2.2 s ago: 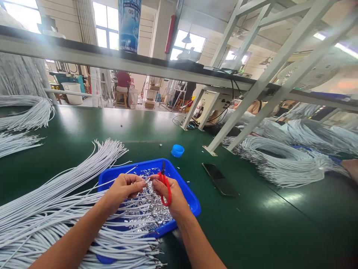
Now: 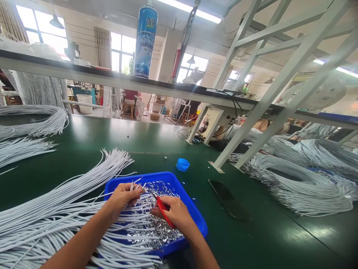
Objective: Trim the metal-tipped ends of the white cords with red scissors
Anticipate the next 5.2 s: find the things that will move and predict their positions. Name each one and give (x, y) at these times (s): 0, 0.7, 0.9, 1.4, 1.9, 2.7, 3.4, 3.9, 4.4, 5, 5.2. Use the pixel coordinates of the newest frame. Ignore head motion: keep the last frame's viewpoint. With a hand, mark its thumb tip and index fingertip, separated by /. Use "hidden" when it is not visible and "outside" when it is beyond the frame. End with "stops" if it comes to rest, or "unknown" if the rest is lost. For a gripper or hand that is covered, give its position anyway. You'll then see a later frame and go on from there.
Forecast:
red scissors: (162, 207) (151, 204) (160, 201) (175, 198) (155, 207) (154, 207) (174, 197) (158, 206) (158, 210) (157, 210) (155, 209)
left hand: (145, 189)/(140, 196) (150, 197)/(140, 206) (150, 197)/(138, 206) (145, 200)/(148, 199) (141, 190)/(140, 190) (141, 191)/(140, 194) (145, 200)/(143, 203) (142, 195)/(140, 192) (144, 196)/(141, 194) (144, 196)/(142, 194) (144, 192)/(142, 197)
right hand: (150, 207)/(158, 213) (152, 197)/(152, 206) (153, 193)/(150, 203) (168, 185)/(168, 193) (147, 202)/(160, 212) (147, 204)/(159, 213) (163, 189)/(162, 201) (151, 198)/(158, 207) (150, 203)/(161, 214) (149, 205)/(164, 216) (147, 205)/(160, 217)

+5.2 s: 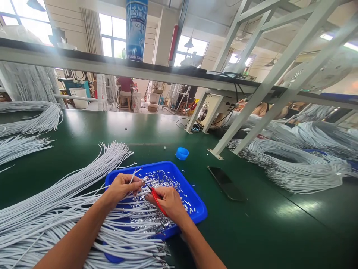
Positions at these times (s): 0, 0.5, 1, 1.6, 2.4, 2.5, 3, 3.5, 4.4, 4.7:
red scissors: (156, 198) (162, 192) (148, 196) (160, 195) (158, 197) (158, 198) (162, 191) (151, 192) (186, 188) (184, 187)
bunch of trimmed white cords: (87, 209) (87, 213) (85, 215) (88, 211) (89, 212) (89, 212) (90, 210) (96, 209) (119, 207) (115, 222)
left hand: (145, 183)/(143, 187) (147, 194)/(145, 198) (147, 193)/(145, 195) (144, 184)/(142, 182) (144, 183)/(144, 183) (144, 183)/(144, 183) (145, 180)/(142, 186) (149, 189)/(142, 197) (133, 213)/(134, 197) (123, 227)/(125, 211)
right hand: (148, 195)/(161, 205) (149, 189)/(149, 196) (153, 186)/(155, 198) (152, 189)/(159, 197) (151, 192)/(164, 202) (151, 192)/(164, 203) (153, 190)/(157, 194) (153, 187)/(153, 195) (184, 185)/(185, 189) (183, 185)/(185, 190)

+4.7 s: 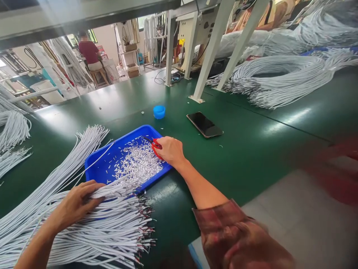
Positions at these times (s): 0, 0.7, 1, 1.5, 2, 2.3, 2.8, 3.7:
red scissors: (156, 146) (154, 149) (154, 152) (155, 154) (149, 153) (131, 160) (132, 167) (128, 161)
bunch of trimmed white cords: (92, 197) (85, 212) (69, 236) (64, 215) stops
single white cord: (97, 159) (97, 159) (97, 159) (83, 164) (100, 170) (102, 167) (104, 166) (107, 172)
left hand: (102, 198)/(105, 185) (97, 212)/(104, 199) (85, 250)/(98, 218) (69, 183)/(76, 179) (110, 161)/(115, 168) (108, 160)/(113, 156) (107, 161)/(113, 160) (111, 165)/(115, 170)
right hand: (154, 145)/(159, 148) (154, 147)/(158, 150) (153, 149)/(156, 153) (152, 150)/(156, 154) (139, 149)/(144, 154) (120, 158)/(127, 160) (124, 168)/(137, 168) (115, 161)/(118, 163)

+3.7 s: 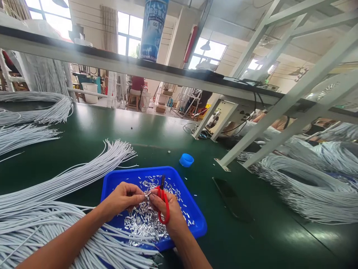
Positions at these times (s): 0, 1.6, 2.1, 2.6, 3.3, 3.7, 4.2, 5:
red scissors: (163, 201) hidden hidden (207, 198) (171, 200) (161, 206) (160, 207) (168, 201)
bundle of untrimmed white cords: (93, 169) (93, 169) (93, 176) (92, 187) (107, 185) stops
left hand: (147, 196)/(143, 202) (89, 189)/(98, 158) unknown

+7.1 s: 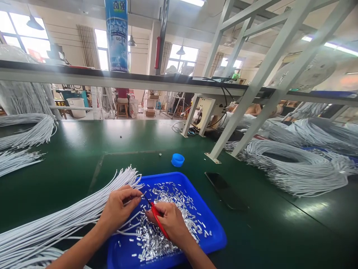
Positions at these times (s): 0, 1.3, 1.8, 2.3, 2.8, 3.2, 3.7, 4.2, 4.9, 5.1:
red scissors: (157, 217) (160, 224) (157, 210) (161, 214) (158, 215) (160, 211) (157, 216) (171, 204) (169, 205) (167, 205)
bundle of untrimmed white cords: (96, 205) (96, 205) (96, 205) (96, 205) (96, 205) (96, 205) (96, 205) (96, 205) (97, 202) (99, 199)
left hand: (141, 198)/(143, 197) (143, 213)/(137, 219) (129, 195)/(132, 184) (142, 192)/(141, 192) (143, 197)/(142, 197) (142, 193)/(140, 200) (144, 204)/(141, 210) unknown
right hand: (148, 211)/(163, 221) (154, 206)/(154, 217) (149, 205)/(151, 211) (151, 207)/(161, 217) (149, 211)/(165, 221) (148, 208)/(153, 212) (153, 205)/(154, 214) (161, 194)/(164, 204) (159, 196)/(162, 206) (159, 197)/(162, 207)

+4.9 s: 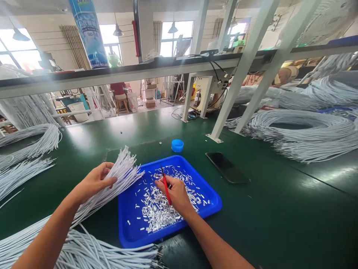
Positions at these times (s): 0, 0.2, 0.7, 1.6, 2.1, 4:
red scissors: (166, 188) (165, 188) (158, 193) (155, 203) (152, 204) (149, 195)
bundle of untrimmed white cords: (101, 193) (101, 189) (100, 197) (96, 198) (95, 198) (96, 200)
left hand: (118, 179)/(119, 172) (116, 172)/(114, 171) (139, 195)/(135, 194) (137, 185)/(138, 187) (134, 189)/(136, 193) (136, 199)/(138, 200)
right hand: (156, 181)/(160, 189) (156, 182)/(160, 190) (144, 190)/(143, 189) (145, 199)/(156, 206) (140, 201)/(152, 209) (139, 187)/(144, 196)

